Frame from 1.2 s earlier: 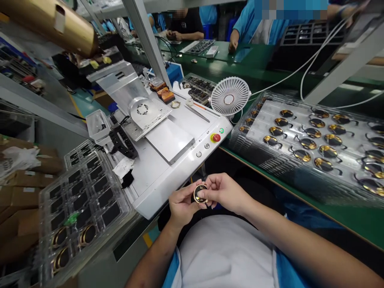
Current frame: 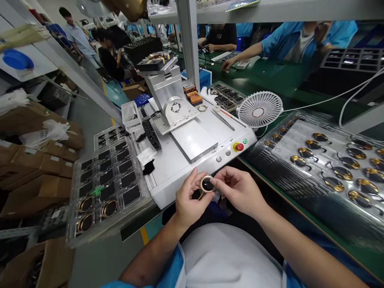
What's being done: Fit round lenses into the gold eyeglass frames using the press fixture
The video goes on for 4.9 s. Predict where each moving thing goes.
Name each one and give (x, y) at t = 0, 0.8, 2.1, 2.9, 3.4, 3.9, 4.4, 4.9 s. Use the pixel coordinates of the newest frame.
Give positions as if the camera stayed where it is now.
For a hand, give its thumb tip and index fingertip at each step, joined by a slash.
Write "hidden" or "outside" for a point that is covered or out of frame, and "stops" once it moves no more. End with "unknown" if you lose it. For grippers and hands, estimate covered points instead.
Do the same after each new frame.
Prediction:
gold round frame: (86, 204) (86, 204) (86, 204) (95, 186) (98, 142) (141, 51) (171, 42) (179, 29)
gold round frame: (154, 58) (154, 58) (154, 58) (154, 58) (173, 70) (193, 24) (267, 111) (271, 132)
left hand: (213, 193)/(196, 168) (210, 193)/(200, 170) (184, 195)/(183, 182) (96, 192)/(99, 191) (116, 147)/(111, 164) (158, 66)/(154, 85) (170, 66)/(174, 79) (175, 64)/(169, 74)

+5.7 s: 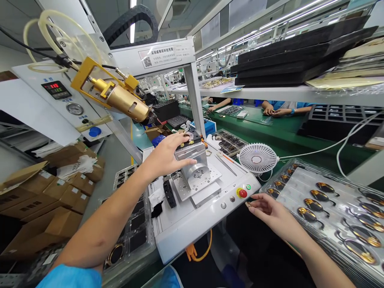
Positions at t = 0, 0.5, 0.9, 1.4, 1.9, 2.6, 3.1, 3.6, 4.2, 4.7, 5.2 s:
gold round frame: (248, 204) (246, 208) (241, 242) (237, 250) (230, 257) (235, 273) (217, 274) (209, 264) (236, 266) (231, 267) (221, 243)
round black lens with flex cable: hidden (329, 187) (329, 187) (327, 187) (325, 186) (258, 231) (225, 242) (211, 229) (230, 227) (234, 231) (230, 245)
left hand: (195, 163)/(190, 140) (189, 177)/(188, 151) (236, 250)/(234, 230) (240, 257)/(236, 238) (232, 264)/(228, 245) outside/(236, 244) (209, 287)/(221, 242) (204, 277)/(208, 230) (241, 283)/(235, 238) (232, 279)/(238, 248) (222, 259)/(217, 232)
right hand: (249, 206)/(249, 198) (243, 209)/(244, 185) (241, 264)/(240, 220) (312, 186)/(309, 182) (325, 188)/(323, 185) (261, 226)/(252, 225) (230, 242)/(229, 254) (218, 182)/(220, 183) (228, 221)/(224, 215) (229, 233)/(228, 230) (227, 243)/(236, 249)

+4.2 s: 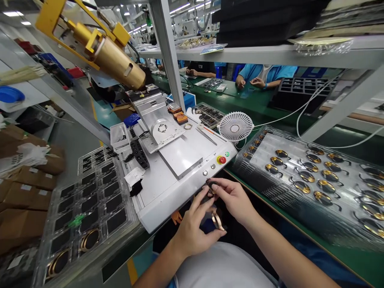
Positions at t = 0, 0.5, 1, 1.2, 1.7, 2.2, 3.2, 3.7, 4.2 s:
gold round frame: (217, 220) (212, 221) (204, 205) (204, 209) (206, 212) (204, 210) (188, 201) (197, 201) (197, 201)
round black lens with flex cable: (212, 190) (216, 192) (213, 205) (208, 211) (208, 211) (207, 209) (188, 200) (195, 201) (196, 201)
left hand: (221, 231)/(216, 198) (213, 230)/(218, 206) (205, 218)/(199, 197) (207, 223)/(201, 200) (207, 225)/(199, 201) (205, 223)/(198, 201) (190, 208)/(187, 193) (203, 211)/(187, 185) (203, 211)/(187, 187)
right hand: (210, 185)/(206, 182) (211, 195)/(210, 193) (210, 204)/(217, 207) (203, 214)/(214, 208) (204, 213)/(212, 203) (201, 211)/(210, 201) (196, 157)/(205, 160) (196, 200)/(206, 204) (198, 201)/(205, 206)

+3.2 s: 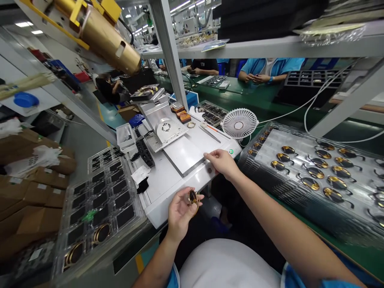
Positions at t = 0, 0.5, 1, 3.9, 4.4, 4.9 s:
gold round frame: (146, 90) (146, 90) (146, 90) (160, 98) stops
gold round frame: (193, 198) (201, 197) (201, 198) hidden hidden hidden
round black lens with flex cable: (192, 197) (201, 197) (202, 198) hidden hidden hidden
left hand: (194, 204)/(191, 190) (207, 208)/(190, 183) (207, 208)/(191, 184) unknown
right hand: (199, 155)/(209, 158) (200, 196)/(210, 200) (202, 197)/(209, 202) (159, 98)/(154, 99) (160, 97)/(154, 99) (160, 107)/(154, 99)

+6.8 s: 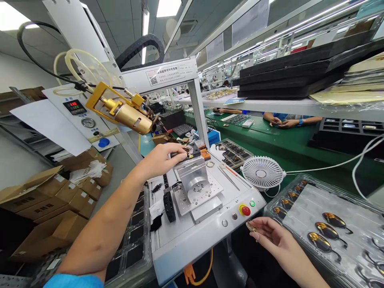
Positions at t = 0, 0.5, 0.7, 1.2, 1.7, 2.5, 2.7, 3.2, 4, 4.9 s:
gold round frame: (251, 227) (251, 232) (251, 233) (243, 257) (243, 263) outside outside (211, 281) outside (221, 262)
gold round frame: (185, 151) (177, 142) stops
round black lens with flex cable: (334, 220) (334, 220) (334, 220) (334, 220) (336, 226) (250, 265) (239, 258) (214, 241) (230, 243) (228, 266)
left hand: (187, 155)/(186, 157) (188, 175)/(189, 155) (179, 188)/(180, 168) (239, 266)/(236, 245) (244, 270)/(242, 251) outside/(242, 260) outside/(235, 259) outside/(212, 245) outside/(226, 259) (219, 278)/(218, 248)
right hand: (252, 231)/(250, 225) (248, 232)/(251, 206) (248, 233)/(251, 206) (243, 273)/(245, 231) (312, 226)/(311, 221) (251, 259)/(245, 262) (242, 261)/(241, 269) (221, 198)/(226, 199) (229, 241)/(231, 245) (224, 262)/(234, 267)

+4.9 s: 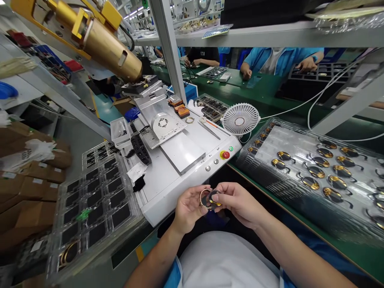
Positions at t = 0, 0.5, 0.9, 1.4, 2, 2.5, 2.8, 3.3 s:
gold round frame: (206, 198) (207, 203) (207, 203) (207, 203) (190, 192) (200, 192) stops
round black lens with flex cable: (215, 198) (209, 202) (211, 202) (211, 201) (190, 192) (197, 192) (197, 191) (203, 190)
left hand: (205, 209)/(203, 189) (207, 215)/(202, 193) (207, 215)/(201, 193) (209, 216)/(201, 195) (193, 197)/(183, 178) (204, 200)/(187, 176) (203, 200)/(189, 176) (205, 200)/(193, 178)
right hand: (210, 197)/(217, 198) (205, 205)/(216, 195) (205, 205)/(213, 194) (200, 203)/(211, 202) (200, 149)/(207, 152) (200, 188)/(208, 193) (199, 189)/(207, 195) (200, 189)/(206, 190)

